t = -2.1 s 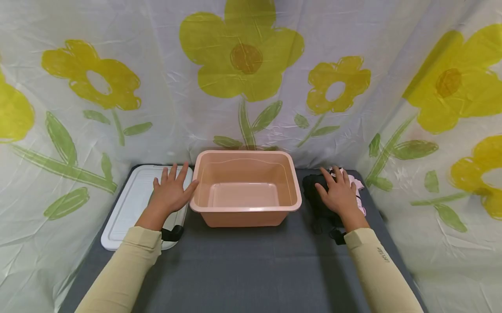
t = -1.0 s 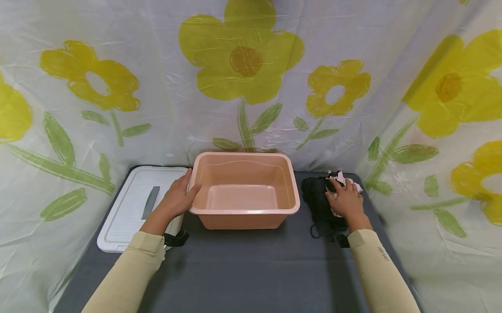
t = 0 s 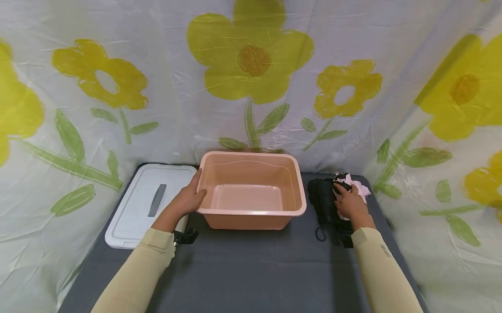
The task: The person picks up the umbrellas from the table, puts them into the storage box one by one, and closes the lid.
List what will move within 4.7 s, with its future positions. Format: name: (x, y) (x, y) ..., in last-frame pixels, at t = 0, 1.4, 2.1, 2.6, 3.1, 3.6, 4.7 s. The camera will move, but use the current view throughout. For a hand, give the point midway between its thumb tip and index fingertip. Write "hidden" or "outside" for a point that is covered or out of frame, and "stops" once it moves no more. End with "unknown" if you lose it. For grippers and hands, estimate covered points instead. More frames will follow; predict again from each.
pink folded umbrella with black lining: (345, 192) (343, 188) (332, 182) (321, 178) (311, 174) (301, 173) (272, 174)
right hand: (331, 191) (331, 186) (321, 178) (309, 175) (299, 172) (288, 172) (261, 177)

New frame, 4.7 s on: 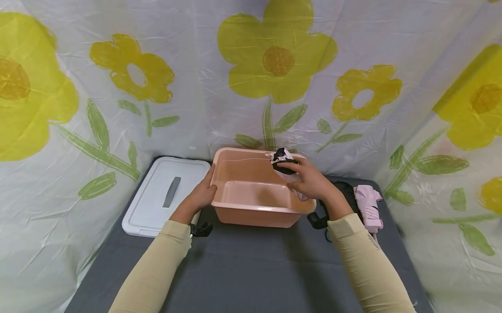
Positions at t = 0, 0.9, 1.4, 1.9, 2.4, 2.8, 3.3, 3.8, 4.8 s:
pink folded umbrella with black lining: (289, 171) (277, 173) (271, 174) (267, 175) (262, 176) (260, 177) (258, 177) (255, 179) (247, 182)
right hand: (278, 175) (266, 175) (260, 177) (256, 177) (252, 179) (248, 180) (246, 180) (243, 181) (236, 183)

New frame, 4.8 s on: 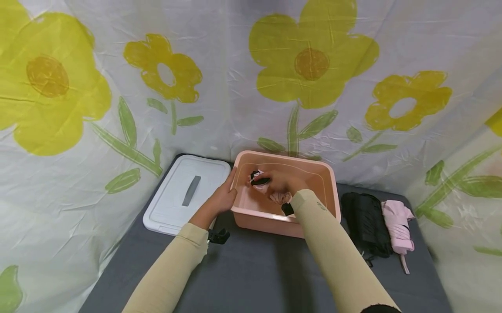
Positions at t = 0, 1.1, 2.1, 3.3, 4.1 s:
pink folded umbrella with black lining: (267, 187) (259, 194) (254, 197) stops
right hand: (256, 187) (246, 188) (257, 180) (272, 186) (287, 186)

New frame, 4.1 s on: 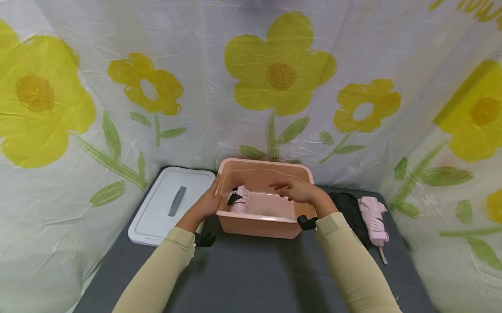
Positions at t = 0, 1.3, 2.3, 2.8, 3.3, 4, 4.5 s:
right hand: (268, 187) (303, 183) (322, 193) (326, 201) (330, 206) stops

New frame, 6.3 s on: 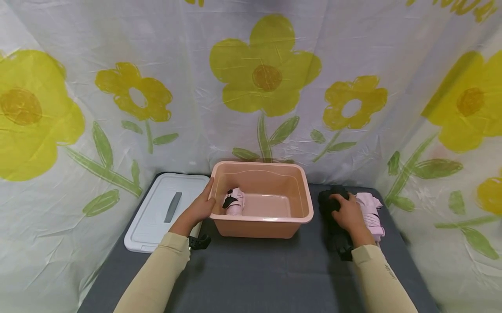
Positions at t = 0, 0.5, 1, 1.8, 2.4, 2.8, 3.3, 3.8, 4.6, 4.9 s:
black folded umbrella: (344, 214) (339, 209) (332, 202) (322, 193) (305, 185) (298, 184) (285, 181) (277, 181) (266, 183) (264, 186)
right hand: (328, 202) (324, 197) (316, 191) (305, 183) (288, 177) (279, 177) (267, 178) (263, 180) (253, 184) (252, 188)

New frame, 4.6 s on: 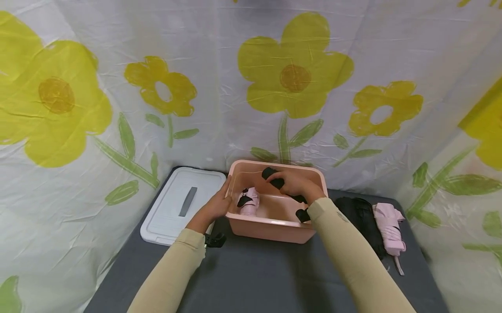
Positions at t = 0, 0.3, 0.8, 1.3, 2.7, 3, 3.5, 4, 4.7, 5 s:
black folded umbrella: (285, 185) (282, 188) (278, 192) (276, 201) (266, 207) stops
right hand: (270, 186) (269, 189) (267, 194) (261, 197) (269, 187) (273, 184) (286, 186) (299, 188) (324, 193) (329, 198)

